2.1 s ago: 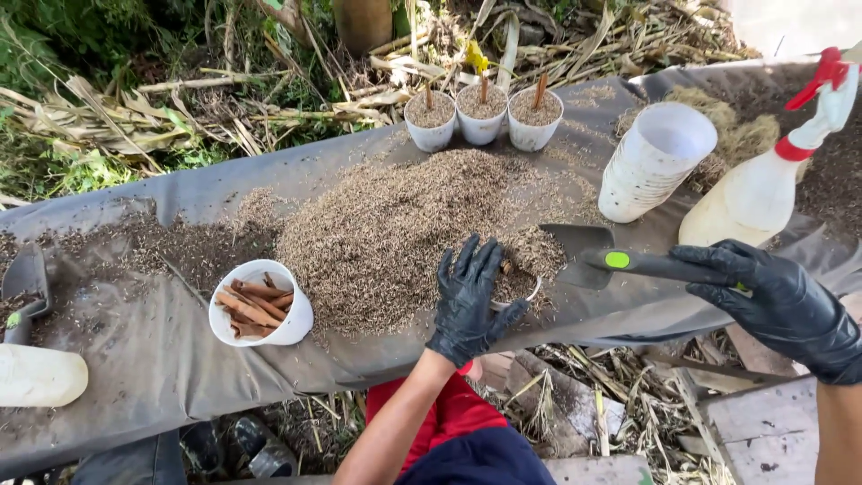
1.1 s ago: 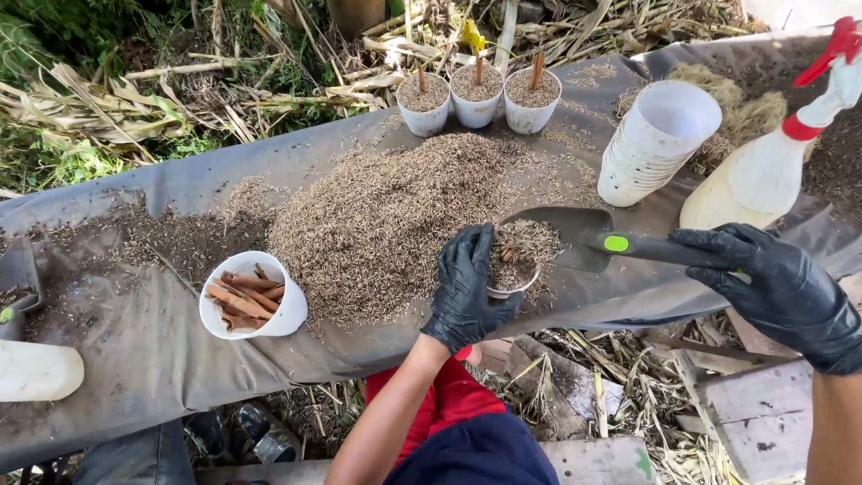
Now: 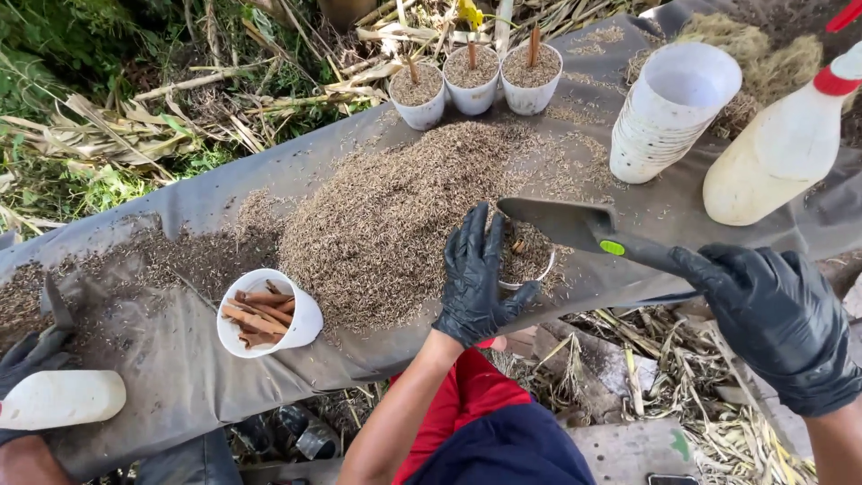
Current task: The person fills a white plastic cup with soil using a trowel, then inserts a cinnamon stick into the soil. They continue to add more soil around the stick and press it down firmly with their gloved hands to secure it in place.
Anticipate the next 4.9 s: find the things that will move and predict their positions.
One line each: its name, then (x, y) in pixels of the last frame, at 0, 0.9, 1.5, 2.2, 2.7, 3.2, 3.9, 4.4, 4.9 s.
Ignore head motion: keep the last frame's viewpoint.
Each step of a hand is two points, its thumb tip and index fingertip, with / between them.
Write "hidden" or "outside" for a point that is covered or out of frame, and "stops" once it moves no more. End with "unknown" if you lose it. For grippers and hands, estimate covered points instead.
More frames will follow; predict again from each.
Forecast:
dark garden trowel with green-accented handle: (614, 248) (631, 225) (557, 206) (649, 247) (646, 237) (605, 204) (590, 189) stops
white plastic cup with soil and a cinnamon stick: (520, 257) (514, 252) (525, 249) (530, 242) (531, 232) (531, 233) stops
left hand: (536, 277)/(499, 214) (520, 281)/(501, 224) (533, 280)/(501, 217) (546, 268)/(504, 198) (550, 260)/(510, 190) (542, 278)/(521, 213) (540, 282)/(514, 195) (541, 276)/(523, 195) (530, 285)/(526, 200)
right hand: (704, 277)/(681, 242) (696, 279)/(693, 237) (608, 242)/(597, 210) (741, 293)/(730, 243) (738, 280)/(736, 241) (657, 250)/(648, 223) (569, 228)/(549, 179) (570, 242)/(535, 197) (505, 284)/(536, 221)

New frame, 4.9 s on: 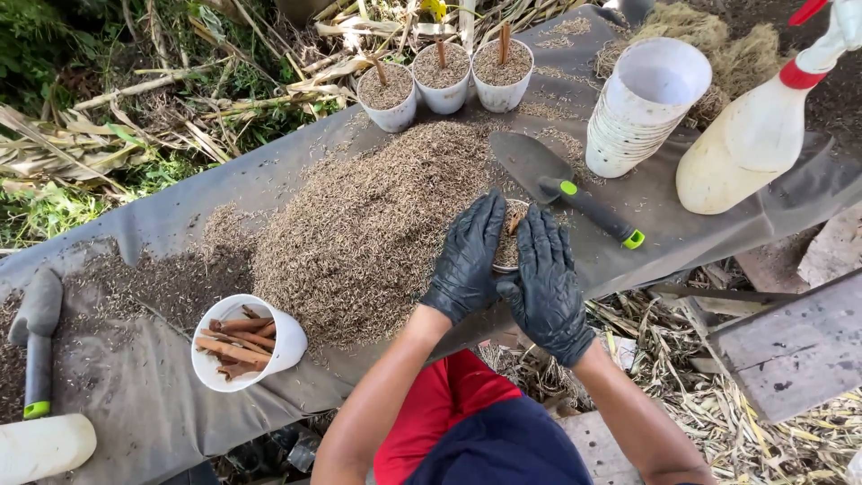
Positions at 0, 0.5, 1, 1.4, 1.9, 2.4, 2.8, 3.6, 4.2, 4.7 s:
left hand: (516, 286)/(507, 202) (531, 280)/(492, 200) (526, 271)/(502, 197) (510, 283)/(507, 200) (522, 279)/(504, 194) (528, 272)/(504, 188) (529, 274)/(502, 191) (528, 272)/(516, 218) (532, 271)/(503, 195) (531, 265)/(505, 199)
right hand: (493, 290)/(520, 224) (510, 267)/(526, 199) (498, 272)/(518, 189) (494, 274)/(518, 204) (510, 263)/(518, 196) (503, 271)/(509, 201) (502, 279)/(518, 203) (496, 292)/(517, 222) (519, 250)/(505, 194) (526, 260)/(510, 201)

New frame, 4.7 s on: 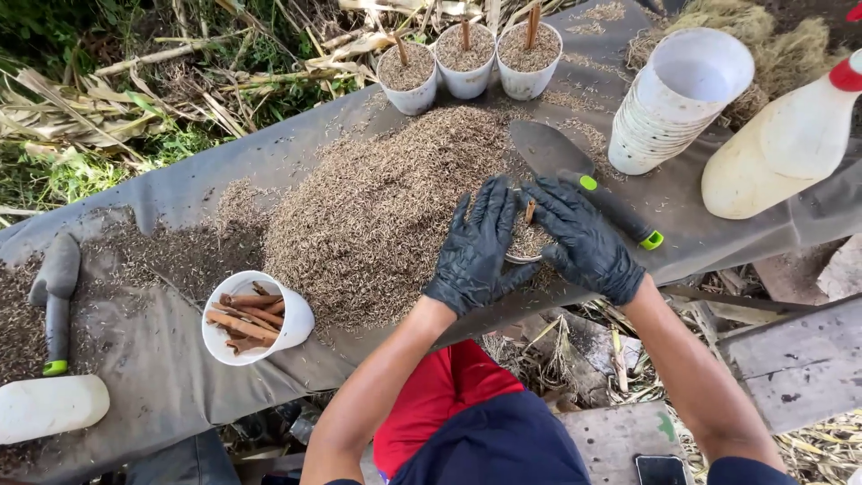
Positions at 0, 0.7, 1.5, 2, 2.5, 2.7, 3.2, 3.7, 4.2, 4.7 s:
left hand: (542, 263)/(520, 194) (538, 277)/(523, 219) (529, 273)/(510, 203) (531, 277)/(521, 203) (545, 271)/(523, 197) (540, 270)/(518, 198) (536, 278)/(521, 213) (539, 289)/(524, 224) (538, 290)/(529, 227) (537, 280)/(508, 213)
right hand: (537, 258)/(525, 196) (530, 265)/(537, 211) (526, 276)/(531, 241) (532, 267)/(537, 236) (520, 259)/(525, 205) (525, 261)/(532, 202) (518, 256)/(528, 206) (518, 261)/(527, 206) (525, 257)/(531, 200) (527, 260)/(526, 205)

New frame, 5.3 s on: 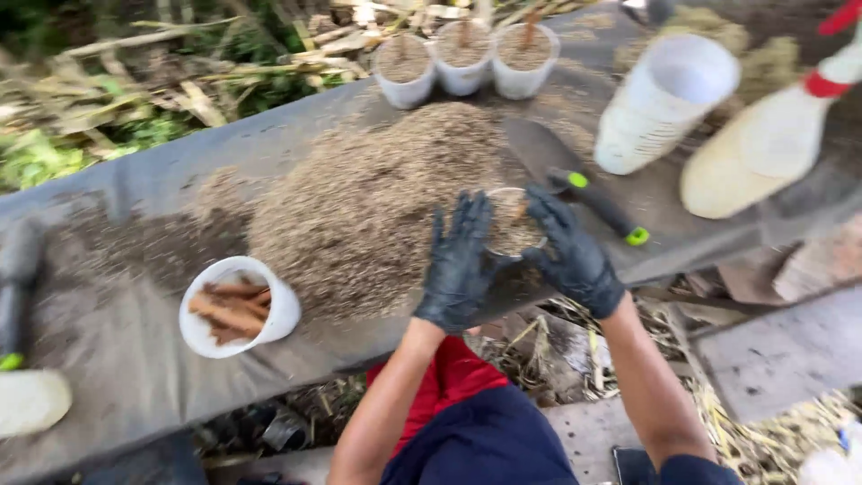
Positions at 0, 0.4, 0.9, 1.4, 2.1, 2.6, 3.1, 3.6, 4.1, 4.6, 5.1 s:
left hand: (511, 264)/(495, 204) (479, 240)/(489, 205) (522, 265)/(505, 194) (530, 266)/(514, 193) (530, 277)/(514, 198) (538, 280)/(520, 196) (544, 267)/(515, 187) (542, 248)/(501, 187) (534, 262)/(508, 198) (532, 285)/(526, 232) (527, 267)/(509, 207)
right hand: (519, 254)/(526, 200) (522, 248)/(527, 196) (513, 259)/(525, 193) (510, 256)/(518, 197) (513, 256)/(523, 199) (505, 257)/(514, 203) (518, 259)/(528, 191) (515, 258)/(522, 198) (516, 271)/(530, 227) (517, 265)/(523, 211) (517, 269)/(524, 232)

